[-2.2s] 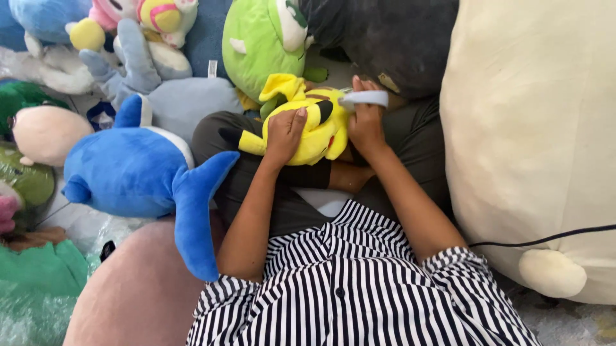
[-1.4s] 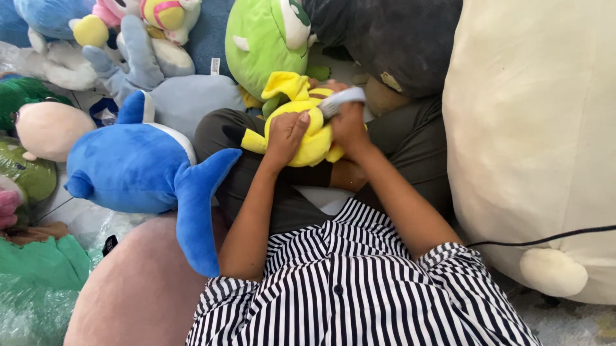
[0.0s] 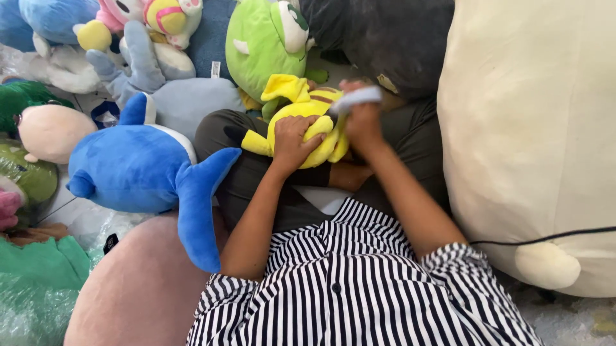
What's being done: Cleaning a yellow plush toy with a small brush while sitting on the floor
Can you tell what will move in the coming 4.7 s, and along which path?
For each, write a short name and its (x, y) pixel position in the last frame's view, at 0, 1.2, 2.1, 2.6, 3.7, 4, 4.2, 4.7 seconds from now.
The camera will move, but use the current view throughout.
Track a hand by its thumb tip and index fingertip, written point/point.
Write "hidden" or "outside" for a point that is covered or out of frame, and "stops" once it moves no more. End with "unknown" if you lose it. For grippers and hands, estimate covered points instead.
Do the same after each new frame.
yellow Pikachu plush toy: (310, 125) (309, 120) (314, 121) (316, 136) (308, 109) (307, 116) (309, 119) (314, 121)
small pale blue brush: (354, 99) (317, 139) (306, 151) (370, 98) (334, 128) (346, 86) (342, 114) (374, 80)
left hand: (324, 138)/(319, 120) (282, 148)/(283, 146) (285, 162)/(284, 161) (299, 173)/(302, 181) (293, 118)/(275, 108) (289, 136)/(270, 118) (287, 137)/(266, 117) (283, 137)/(271, 111)
right hand: (350, 103)/(341, 84) (308, 138)/(302, 132) (330, 124)/(324, 103) (363, 108)/(364, 84) (330, 135)/(326, 109) (330, 106)/(331, 82) (330, 116)/(328, 93) (362, 84)/(367, 65)

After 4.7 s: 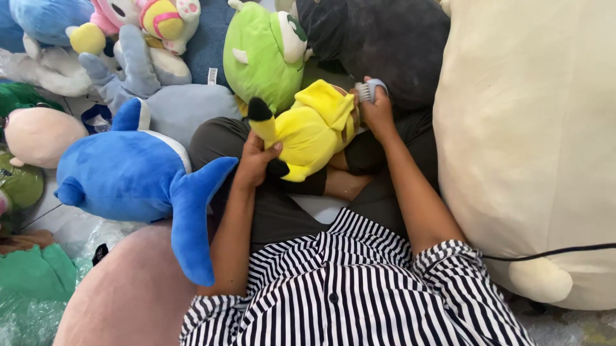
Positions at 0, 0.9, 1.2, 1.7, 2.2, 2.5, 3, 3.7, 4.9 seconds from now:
yellow Pikachu plush toy: (312, 130) (299, 119) (298, 116) (299, 115) (297, 113) (294, 114) (294, 114) (317, 113) (323, 120)
small pale blue brush: (371, 90) (366, 114) (366, 112) (371, 112) (371, 104) (347, 99) (353, 89) (377, 111) (324, 123)
left hand: (280, 144)/(268, 118) (349, 110)/(324, 79) (325, 114)/(329, 73) (292, 150)/(299, 149) (289, 143)/(292, 142) (289, 149)/(289, 149) (286, 157)/(287, 154) (288, 114)/(274, 100) (309, 144)/(290, 121)
right hand: (359, 93)/(364, 76) (359, 125)/(355, 104) (358, 122)/(357, 101) (362, 123)/(373, 95) (363, 110)/(368, 82) (328, 103)/(325, 92) (332, 96)/(345, 71) (367, 127)/(368, 115) (313, 129)/(306, 117)

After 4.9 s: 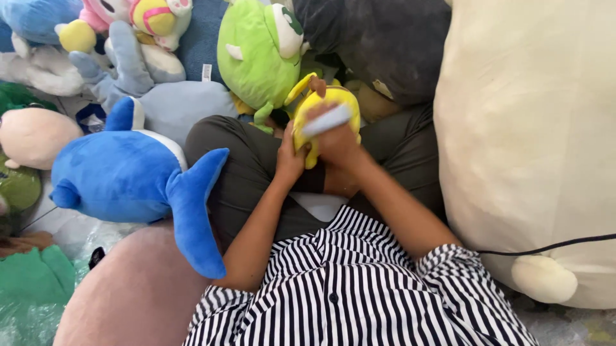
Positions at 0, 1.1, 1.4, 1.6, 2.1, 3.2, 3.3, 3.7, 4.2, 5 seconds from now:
small pale blue brush: (325, 120) (342, 116) (356, 113) (315, 125) (366, 96) (399, 85) (403, 82) (355, 105) (371, 104) (314, 128)
left hand: (310, 141)/(291, 118) (307, 138)/(295, 125) (306, 136)/(294, 131) (304, 141)/(291, 129) (301, 141)/(291, 126) (298, 129)/(296, 109) (292, 119)/(292, 99) (297, 135)/(291, 110) (298, 136)/(290, 124) (295, 157)/(295, 142)
right hand: (314, 127)/(306, 114) (327, 122)/(322, 107) (339, 116)/(340, 99) (302, 139)/(300, 128) (352, 102)/(359, 95) (361, 119)/(374, 82) (365, 117)/(379, 79) (335, 122)/(332, 110) (348, 124)/(361, 86) (298, 140)/(292, 128)

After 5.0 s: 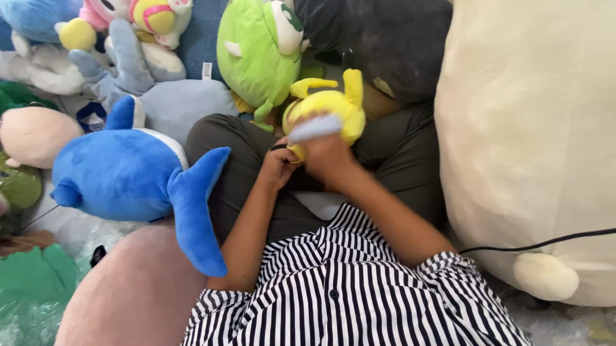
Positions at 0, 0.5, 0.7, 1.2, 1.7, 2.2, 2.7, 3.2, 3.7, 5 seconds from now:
yellow Pikachu plush toy: (325, 115) (326, 115) (325, 121) (309, 121) (308, 125) (308, 133) (306, 134) (311, 137) (309, 137) (315, 146)
small pale blue brush: (315, 129) (315, 106) (373, 69) (357, 109) (338, 133) (321, 104) (334, 79) (332, 86) (348, 91) (359, 95)
left hand: (296, 158)/(296, 143) (298, 157)/(295, 143) (297, 155)/(290, 145) (270, 146)/(259, 132) (315, 102)/(303, 87) (292, 101)/(301, 112) (300, 107)/(307, 116) (304, 117)/(308, 120) (307, 130)/(304, 114) (304, 175)/(302, 165)
right hand: (298, 141)/(293, 129) (301, 128)/(297, 125) (354, 80)/(355, 59) (336, 114)/(349, 96) (307, 147)/(319, 122) (302, 113)/(301, 95) (309, 90)/(320, 70) (315, 97)/(324, 83) (335, 100)/(340, 74) (333, 106)/(345, 108)

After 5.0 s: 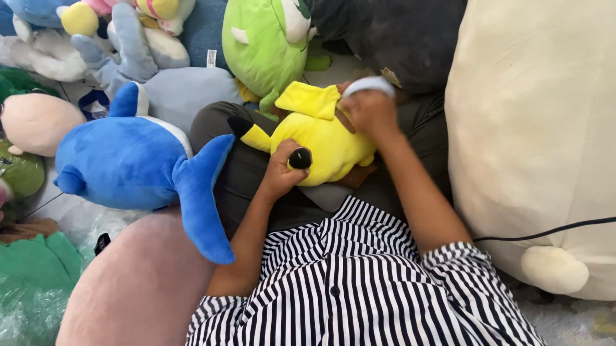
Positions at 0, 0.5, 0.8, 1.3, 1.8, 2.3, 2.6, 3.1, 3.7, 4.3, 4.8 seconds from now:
yellow Pikachu plush toy: (321, 139) (322, 143) (326, 143) (328, 81) (318, 95) (321, 95) (320, 95) (318, 97) (315, 97) (315, 97) (319, 92)
small pale blue brush: (366, 88) (386, 92) (387, 94) (385, 89) (348, 118) (345, 124) (349, 120) (337, 93) (365, 68) (371, 84) (372, 84)
left hand: (309, 169)/(307, 159) (304, 127)/(292, 115) (313, 103)/(296, 111) (313, 70)/(297, 72) (286, 120)/(284, 107) (315, 67)/(298, 57) (301, 76)/(297, 92) (301, 117)/(302, 115) (298, 118)/(301, 115) (302, 112)/(302, 109) (341, 105)/(335, 107)
right hand: (339, 99)/(351, 101) (363, 96)/(370, 80) (364, 98)/(372, 81) (354, 93)/(387, 70) (324, 133)/(330, 107) (328, 138)/(329, 108) (338, 136)/(336, 104) (323, 88)/(318, 62) (352, 77)/(352, 50) (365, 91)/(367, 82) (365, 97)/(367, 80)

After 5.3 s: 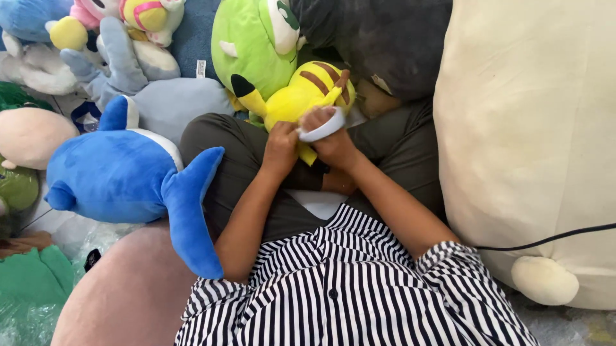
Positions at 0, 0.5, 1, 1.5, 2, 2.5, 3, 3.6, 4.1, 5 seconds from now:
yellow Pikachu plush toy: (307, 100) (302, 103) (303, 105) (299, 103) (307, 104) (307, 103) (285, 119) (289, 118) (292, 119) (306, 125)
small pale blue brush: (321, 126) (325, 112) (324, 97) (338, 91) (359, 88) (363, 85) (348, 109) (304, 138) (319, 133) (345, 126)
left hand: (299, 131)/(302, 135) (291, 134)/(298, 129) (289, 136)/(281, 114) (286, 135)/(283, 121) (304, 109)/(278, 89) (316, 126)/(286, 110) (304, 141)/(275, 125) (298, 146)/(271, 142) (305, 142)/(279, 139) (298, 142)/(281, 124)
right hand: (304, 130)/(296, 122) (310, 117)/(302, 103) (311, 89)/(309, 75) (337, 100)/(336, 80) (350, 106)/(355, 81) (355, 93)/(365, 68) (342, 117)/(343, 92) (303, 138)/(290, 126) (327, 130)/(317, 109) (342, 133)/(339, 112)

